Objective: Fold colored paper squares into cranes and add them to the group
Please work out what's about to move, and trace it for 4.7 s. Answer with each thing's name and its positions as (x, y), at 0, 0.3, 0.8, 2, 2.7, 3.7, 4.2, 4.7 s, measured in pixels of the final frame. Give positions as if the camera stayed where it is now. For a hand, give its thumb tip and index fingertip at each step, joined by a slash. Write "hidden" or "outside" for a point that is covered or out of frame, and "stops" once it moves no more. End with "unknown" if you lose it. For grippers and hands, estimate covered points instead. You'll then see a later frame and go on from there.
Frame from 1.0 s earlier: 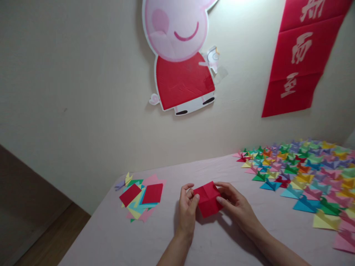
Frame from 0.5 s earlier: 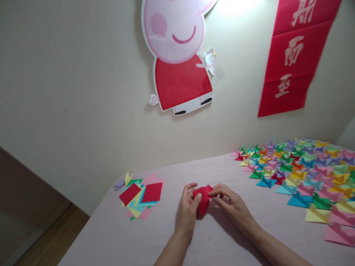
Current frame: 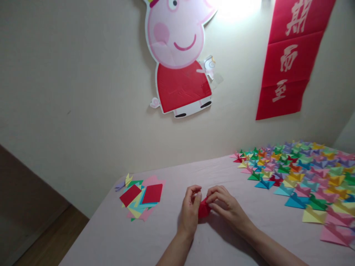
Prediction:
red origami paper: (204, 209) (204, 204) (204, 203) (206, 203) (206, 203) (203, 200) (204, 199) (204, 188)
left hand: (201, 193)/(201, 189) (205, 198)/(206, 201) (202, 194)/(202, 200) (204, 195)/(204, 201) (204, 195)/(204, 201) (200, 192)/(199, 199) (200, 192)/(199, 194) (205, 194)/(205, 200)
right hand: (210, 203)/(208, 206) (210, 199)/(212, 204) (209, 200)/(208, 197) (209, 199)/(213, 199) (209, 199)/(211, 202) (208, 203)/(212, 210) (209, 200)/(211, 203) (215, 201)/(209, 202)

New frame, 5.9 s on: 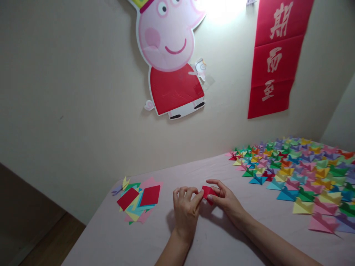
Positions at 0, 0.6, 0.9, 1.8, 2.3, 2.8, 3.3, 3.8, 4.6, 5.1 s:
red origami paper: (208, 194) (210, 195) (209, 196) (204, 195) (203, 201) (204, 199) (204, 196) (210, 208) stops
left hand: (199, 195)/(205, 192) (201, 196)/(206, 192) (201, 196)/(205, 196) (202, 196)/(203, 196) (201, 194)/(202, 197) (205, 195)/(205, 200) (207, 199)/(207, 204) (207, 222)/(209, 221) (214, 239)/(214, 219) (211, 239)/(214, 220)
right hand: (207, 196)/(207, 183) (211, 190)/(211, 182) (209, 192)/(209, 183) (206, 196)/(208, 200) (206, 198)/(205, 196) (204, 196)/(206, 198) (207, 191)/(210, 197) (207, 199)/(209, 204) (215, 212)/(209, 199) (215, 210)/(214, 215)

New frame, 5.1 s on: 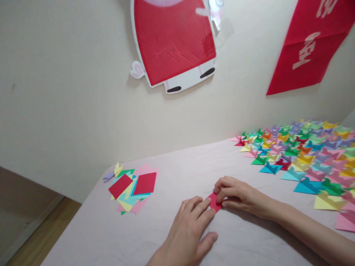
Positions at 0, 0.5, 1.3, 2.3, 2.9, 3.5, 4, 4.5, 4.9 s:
left hand: (215, 236)/(219, 215) (212, 237)/(218, 213) (216, 235)/(219, 215) (219, 236)/(220, 211) (220, 236)/(219, 212) (220, 236)/(219, 212) (223, 238)/(220, 211) (210, 222)/(215, 207) (214, 221)/(213, 214)
right hand: (220, 204)/(218, 209) (221, 203)/(220, 208) (216, 197)/(219, 203) (215, 196)/(218, 202) (219, 201)/(215, 198) (220, 200)/(214, 195) (222, 189)/(218, 190) (221, 209)/(216, 212) (220, 205)/(216, 213)

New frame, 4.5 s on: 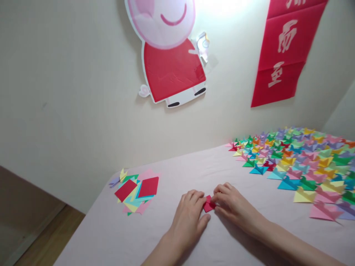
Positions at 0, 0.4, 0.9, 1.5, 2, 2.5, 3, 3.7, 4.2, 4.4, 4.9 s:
left hand: (207, 216)/(210, 204) (210, 215)/(209, 209) (206, 208)/(209, 209) (209, 213)/(210, 211) (205, 205)/(206, 208) (202, 203)/(204, 207) (203, 202)/(205, 205) (202, 203)/(205, 205) (200, 207)/(205, 204) (201, 205)/(205, 203) (200, 208)/(205, 203)

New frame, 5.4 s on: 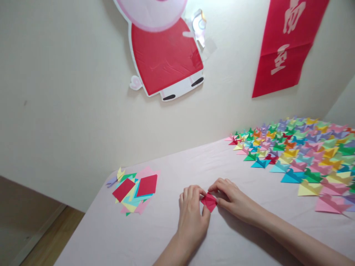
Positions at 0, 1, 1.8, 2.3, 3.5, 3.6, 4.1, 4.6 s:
red origami paper: (209, 202) (210, 204) (219, 205) (216, 203) (216, 201) stops
left hand: (202, 206)/(207, 199) (207, 204)/(207, 206) (214, 227)/(223, 216) (218, 228)/(220, 212) (221, 229)/(223, 210) (220, 230)/(223, 210) stops
right hand: (218, 198)/(210, 196) (215, 199)/(216, 211) (224, 205)/(225, 210) (217, 199)/(225, 204) (219, 197)/(224, 200) (219, 197)/(224, 200) (219, 197)/(222, 199) (226, 202)/(219, 195)

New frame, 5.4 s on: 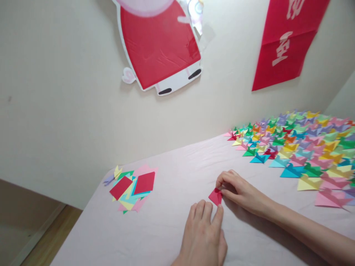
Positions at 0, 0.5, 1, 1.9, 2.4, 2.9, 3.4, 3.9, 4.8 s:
left hand: (218, 232)/(223, 209) (220, 217)/(222, 202) (212, 210)/(225, 199) (220, 212)/(221, 209) (213, 201)/(217, 206) (212, 200)/(215, 205) (209, 202)/(213, 204) (210, 202)/(212, 204) (209, 200)/(212, 203)
right hand: (224, 192)/(219, 192) (218, 188)/(217, 190) (226, 202)/(220, 205) (226, 202)/(221, 206) (223, 201)/(223, 206) (221, 194)/(225, 201) (222, 195)/(222, 202) (222, 195)/(222, 202) (221, 195)/(221, 199)

